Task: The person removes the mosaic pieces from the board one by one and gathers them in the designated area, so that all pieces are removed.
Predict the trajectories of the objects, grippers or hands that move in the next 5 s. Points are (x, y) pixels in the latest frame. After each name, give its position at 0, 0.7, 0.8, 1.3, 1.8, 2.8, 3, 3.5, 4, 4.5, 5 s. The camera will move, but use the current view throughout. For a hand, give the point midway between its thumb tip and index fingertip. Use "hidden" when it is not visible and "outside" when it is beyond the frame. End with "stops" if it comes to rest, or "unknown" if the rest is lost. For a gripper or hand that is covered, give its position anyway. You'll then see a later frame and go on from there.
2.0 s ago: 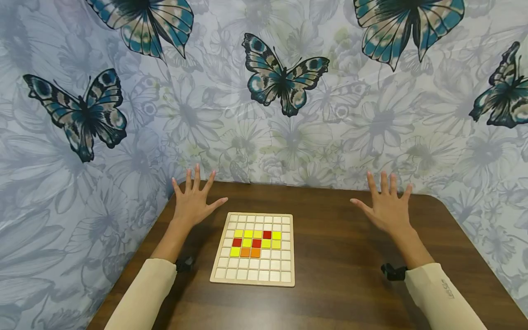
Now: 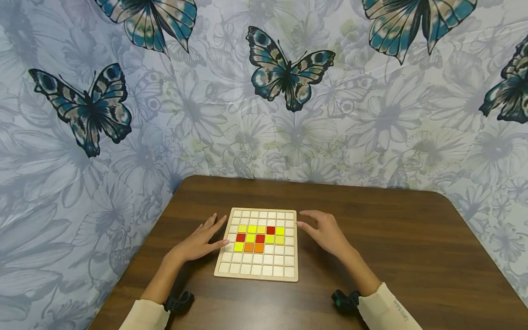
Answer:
right hand: (292, 219) (283, 224) (283, 225) (280, 229) (279, 231) (279, 229) (278, 229) (278, 229) (277, 229) (278, 229) (282, 224)

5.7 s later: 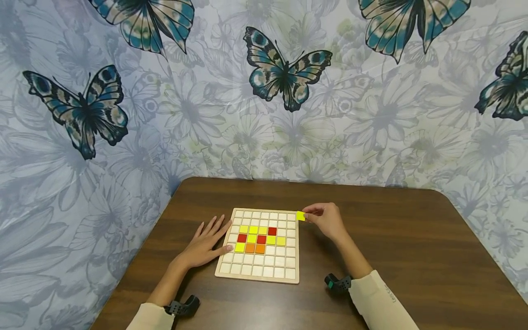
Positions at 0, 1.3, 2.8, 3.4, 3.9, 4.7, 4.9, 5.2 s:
yellow square mosaic tile: (301, 216) (323, 215) stops
right hand: (297, 213) (319, 213) (320, 215) (321, 214) (314, 214) (282, 235) (278, 238) (276, 240)

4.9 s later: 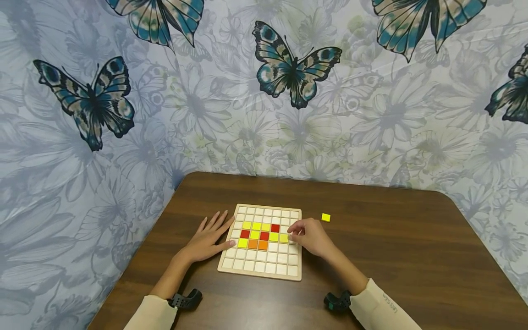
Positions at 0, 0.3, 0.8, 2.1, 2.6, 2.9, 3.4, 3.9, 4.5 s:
yellow square mosaic tile: (284, 237) (284, 237) (284, 238) (284, 239) (286, 234) (289, 232) (296, 225) (301, 221) (308, 215)
right hand: (282, 235) (280, 238) (280, 238) (280, 236) (282, 232) (284, 229) (291, 222) (297, 218) (303, 213)

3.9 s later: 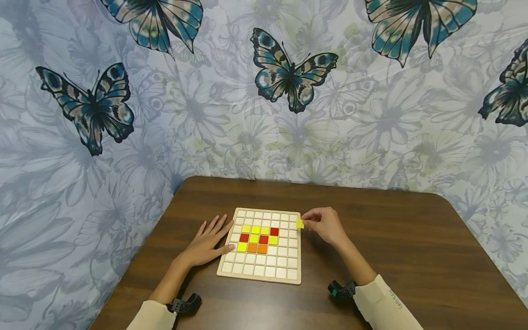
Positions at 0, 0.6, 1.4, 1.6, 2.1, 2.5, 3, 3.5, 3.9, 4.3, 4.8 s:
yellow square mosaic tile: (300, 224) (307, 218) (319, 214) (323, 215) (329, 215) (331, 216) (333, 219) stops
right hand: (295, 221) (302, 215) (316, 212) (319, 212) (326, 213) (328, 213) stops

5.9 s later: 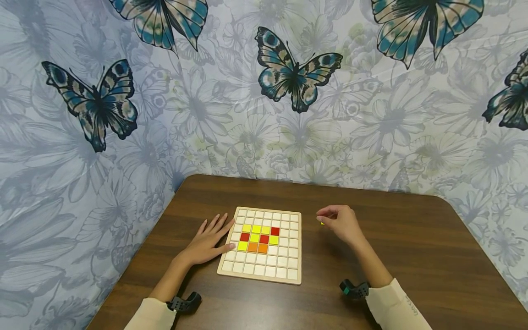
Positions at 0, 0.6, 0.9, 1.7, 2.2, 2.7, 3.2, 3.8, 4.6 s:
right hand: (311, 217) (295, 227) (287, 231) (274, 230) (272, 230) (271, 230) (271, 230) (270, 230) (277, 228)

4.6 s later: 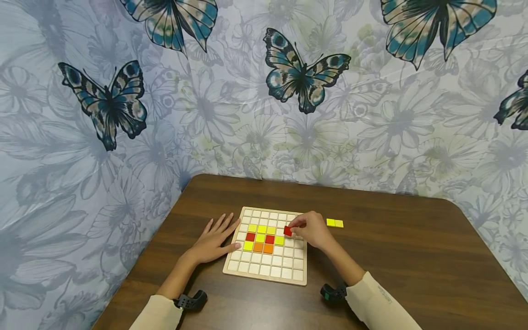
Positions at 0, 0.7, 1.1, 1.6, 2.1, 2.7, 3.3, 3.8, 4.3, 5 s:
red square mosaic tile: (288, 231) (298, 230) (304, 227) (313, 221) (322, 216) (333, 214) (343, 215) (348, 221) stops
right hand: (283, 229) (294, 228) (300, 225) (309, 219) (319, 214) (330, 211) (340, 212) (344, 217) stops

